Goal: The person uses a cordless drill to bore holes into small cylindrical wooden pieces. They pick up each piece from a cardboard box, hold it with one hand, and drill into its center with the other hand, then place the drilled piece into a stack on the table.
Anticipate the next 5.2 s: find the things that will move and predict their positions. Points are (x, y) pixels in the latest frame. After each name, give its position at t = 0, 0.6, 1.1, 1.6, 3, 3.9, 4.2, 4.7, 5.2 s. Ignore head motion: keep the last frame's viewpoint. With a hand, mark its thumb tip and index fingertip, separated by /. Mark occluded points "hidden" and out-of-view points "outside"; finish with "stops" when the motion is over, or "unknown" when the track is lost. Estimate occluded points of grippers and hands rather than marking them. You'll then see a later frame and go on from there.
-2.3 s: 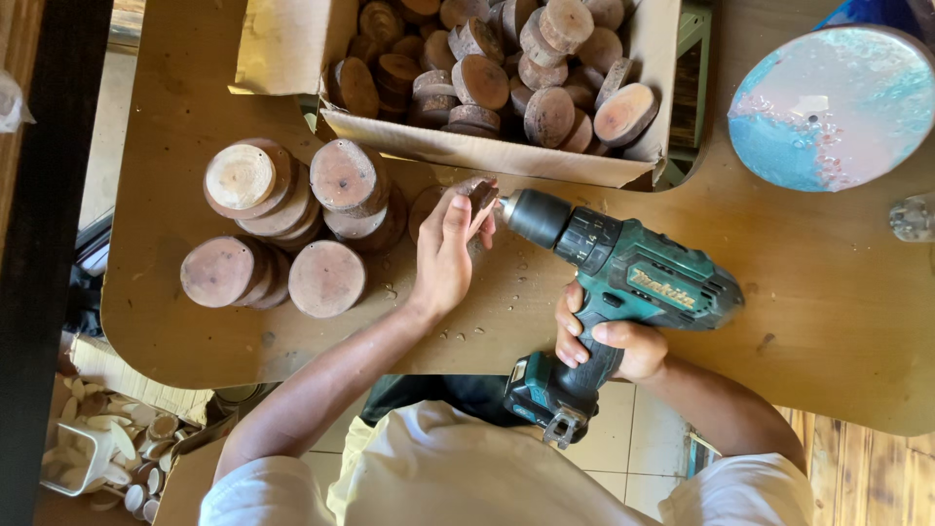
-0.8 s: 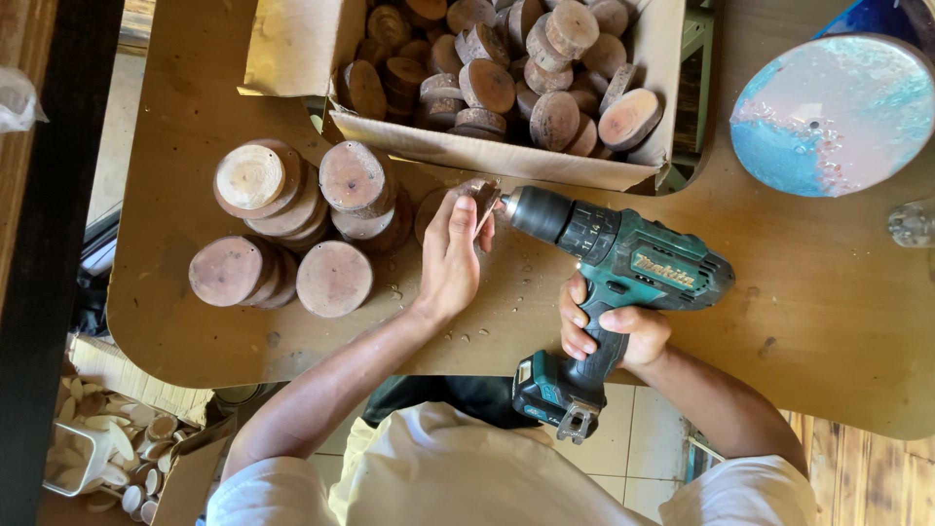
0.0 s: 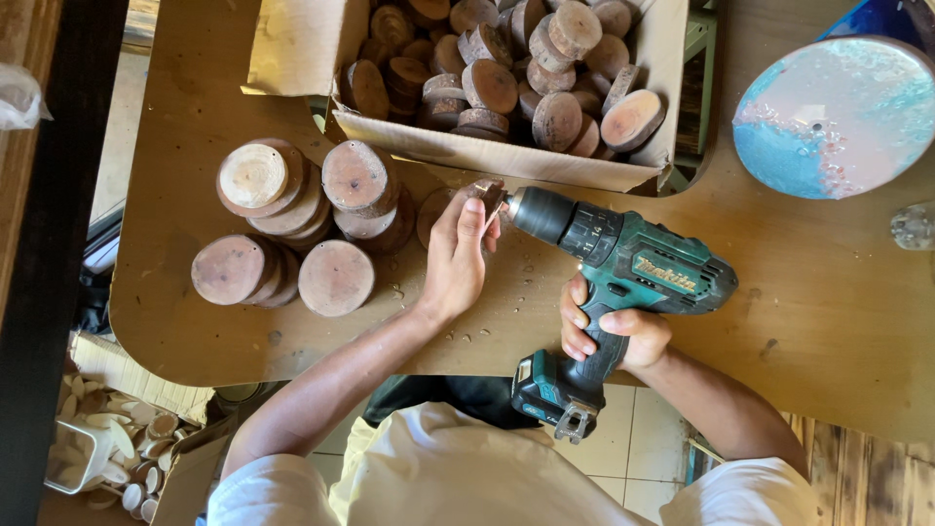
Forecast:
teal cordless drill: (630, 272) (633, 271) (632, 270) (632, 271) (632, 270) (635, 268) (643, 265) (657, 245) (663, 227)
round wooden slice: (486, 209) (484, 207) (482, 206) (486, 208) (487, 205) (479, 197) (457, 186) (468, 204) (459, 279)
left hand: (469, 199)/(503, 211) (464, 199)/(500, 204) (463, 198)/(499, 204) (466, 201)/(501, 210) (466, 201)/(502, 197) (465, 193)/(490, 170) (425, 177)/(465, 155) (459, 204)/(470, 178) (468, 296)/(450, 245)
right hand: (607, 328)/(578, 300) (609, 330)/(580, 301) (609, 329)/(581, 302) (609, 329)/(581, 304) (610, 328)/(582, 301) (613, 328)/(584, 299) (617, 323)/(587, 291) (630, 301)/(586, 241) (639, 276)/(600, 226)

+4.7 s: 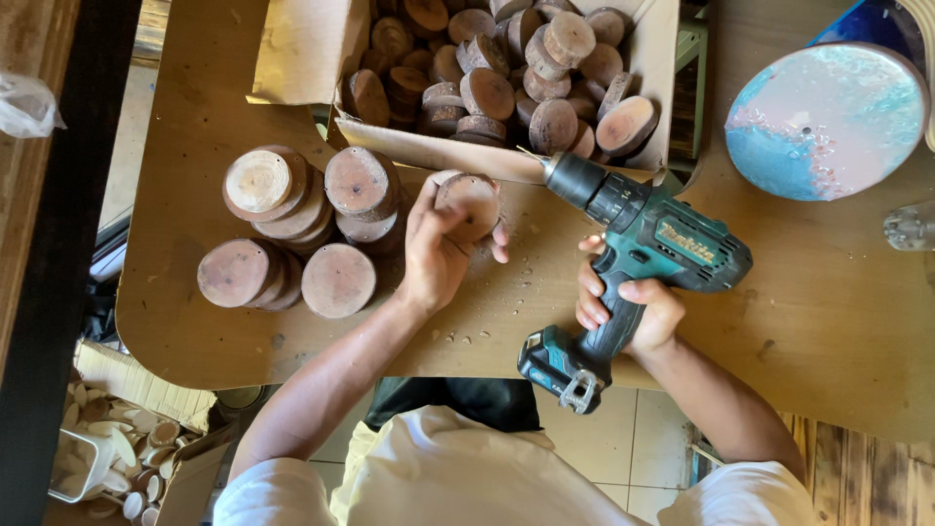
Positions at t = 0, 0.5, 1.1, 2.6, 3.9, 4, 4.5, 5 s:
teal cordless drill: (652, 245) (658, 228) (658, 218) (657, 214) (659, 204) stops
round wooden slice: (467, 207) (459, 281) (458, 249) hidden (442, 222) stops
left hand: (459, 207)/(470, 182) (468, 297)/(450, 248) (474, 282)/(432, 212) (477, 256)/(463, 175) (446, 85)/(463, 75) (446, 68)/(467, 66) (470, 33)/(468, 30) (496, 75)/(463, 84)
right hand: (626, 300)/(583, 242) (635, 276)/(597, 228) (640, 265)/(599, 218) (638, 263)/(598, 217) stops

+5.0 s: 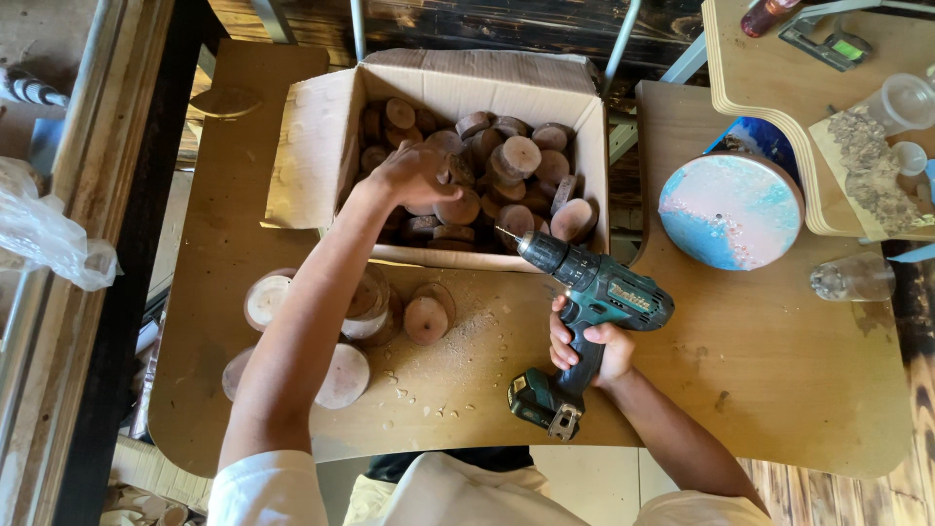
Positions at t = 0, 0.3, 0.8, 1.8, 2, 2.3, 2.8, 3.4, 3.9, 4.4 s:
teal cordless drill: (603, 294) (602, 292) (601, 295) (603, 300) (606, 297) (604, 307) (599, 361) (605, 330) (599, 311) (596, 310)
round wooden slice with dark bark: hidden (444, 147) (465, 148) (475, 308) (459, 310) (448, 290) (446, 305) (449, 308) (449, 313) (437, 330)
left hand: (464, 191)/(438, 196) (463, 194)/(457, 188) (454, 138)/(447, 128) (459, 293)/(484, 283) (443, 295)/(464, 289) (428, 286)/(459, 275) (423, 299)/(462, 273) (432, 332)/(441, 273) (402, 286)/(472, 277) (406, 306)/(453, 301)
right hand: (590, 340)/(555, 305) (590, 340)/(555, 304) (590, 342)/(555, 307) (595, 335)/(551, 308) (596, 334)/(556, 310) (592, 354)/(555, 325) (582, 411)/(546, 376) (588, 381)/(550, 345) (590, 358)/(551, 326) (590, 357)/(552, 327)

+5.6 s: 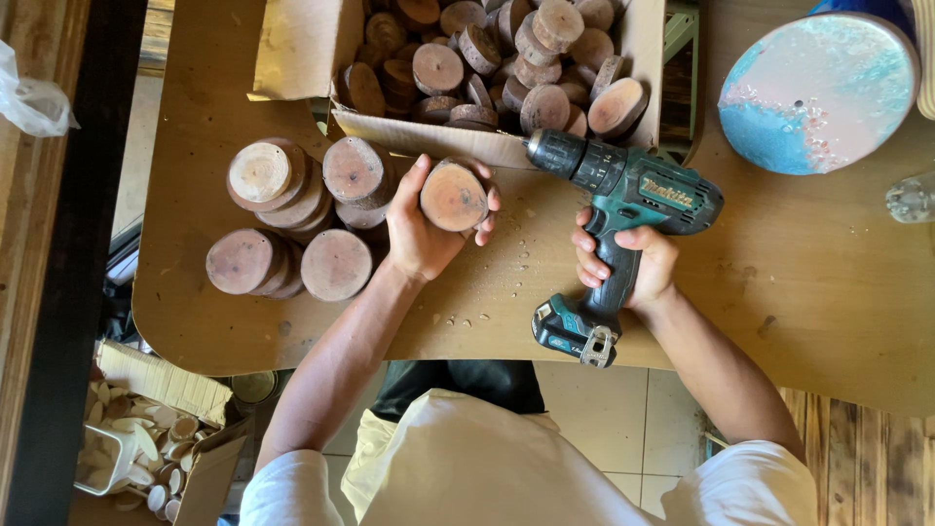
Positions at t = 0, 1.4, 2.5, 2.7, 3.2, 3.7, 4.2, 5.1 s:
teal cordless drill: (637, 194) (639, 254) (634, 245) (634, 248) (642, 264) (641, 259) stops
round wooden slice with dark bark: (454, 196) (447, 186) (443, 183) (445, 179) (458, 186) (462, 190) (463, 190) (448, 161)
left hand: (423, 158)/(489, 171) (406, 165)/(472, 148) (406, 166)/(466, 139) (410, 169)/(466, 140) (425, 173)/(482, 145) (433, 177)/(486, 153) (436, 177)/(485, 149) (431, 166)/(437, 120)
right hand: (626, 246)/(580, 217) (609, 308)/(571, 269) (608, 300)/(571, 263) (608, 305)/(571, 267) (610, 318)/(574, 280) (611, 314)/(572, 277) (608, 313)/(572, 276) (609, 305)/(572, 270)

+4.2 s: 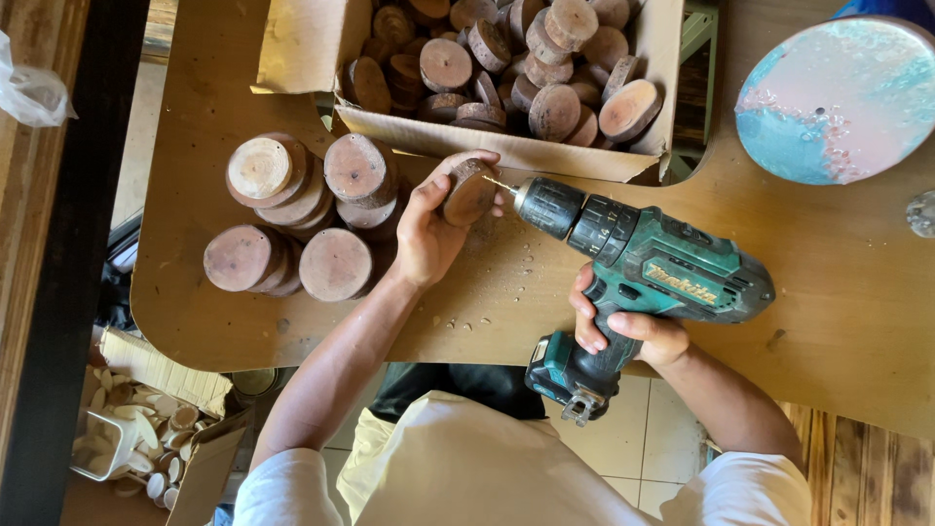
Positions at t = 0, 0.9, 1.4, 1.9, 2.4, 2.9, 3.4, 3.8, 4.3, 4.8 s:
round wooden slice with dark bark: (469, 193) (454, 162) (459, 163) (455, 173) (462, 175) (460, 185) (459, 178) (464, 173) (450, 180) (475, 196)
left hand: (441, 179)/(493, 151) (437, 167)/(444, 120) (448, 168)/(432, 142) (415, 177)/(435, 142) (424, 187)/(466, 126) (420, 204)/(476, 128) (408, 152)/(474, 123) (423, 175)/(483, 124) (409, 159)/(488, 159) (447, 182)/(503, 173)

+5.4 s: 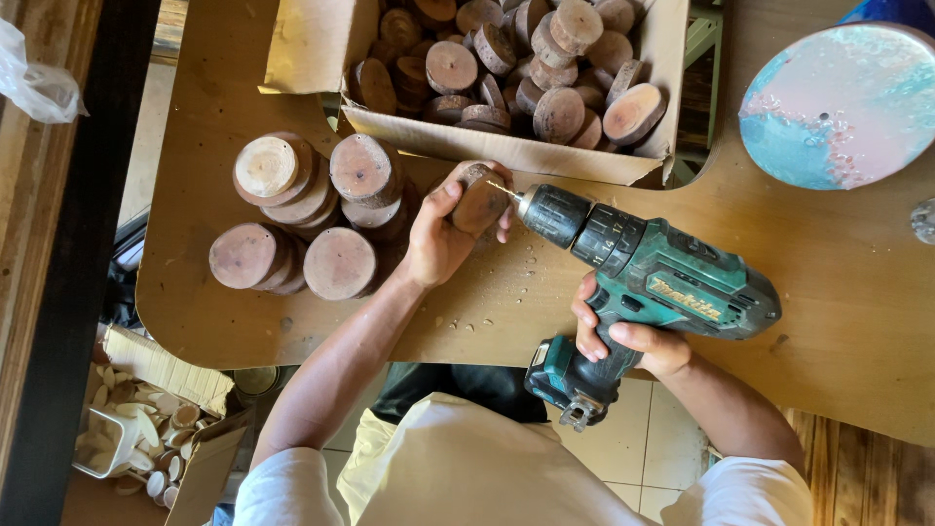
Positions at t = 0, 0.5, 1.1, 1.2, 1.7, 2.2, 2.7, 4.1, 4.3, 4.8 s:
left hand: (455, 189)/(503, 172) (441, 182)/(498, 176) (447, 185)/(500, 176) (447, 187)/(499, 176) (447, 185)/(498, 178) (456, 185)/(504, 186) (454, 187)/(502, 194) (451, 183)/(496, 191) stops
right hand: (616, 336)/(581, 295) (616, 338)/(581, 298) (615, 338)/(580, 298) (615, 339)/(581, 299) (614, 341)/(579, 303) (618, 334)/(586, 301) (615, 331)/(585, 303) (613, 334)/(591, 312) stops

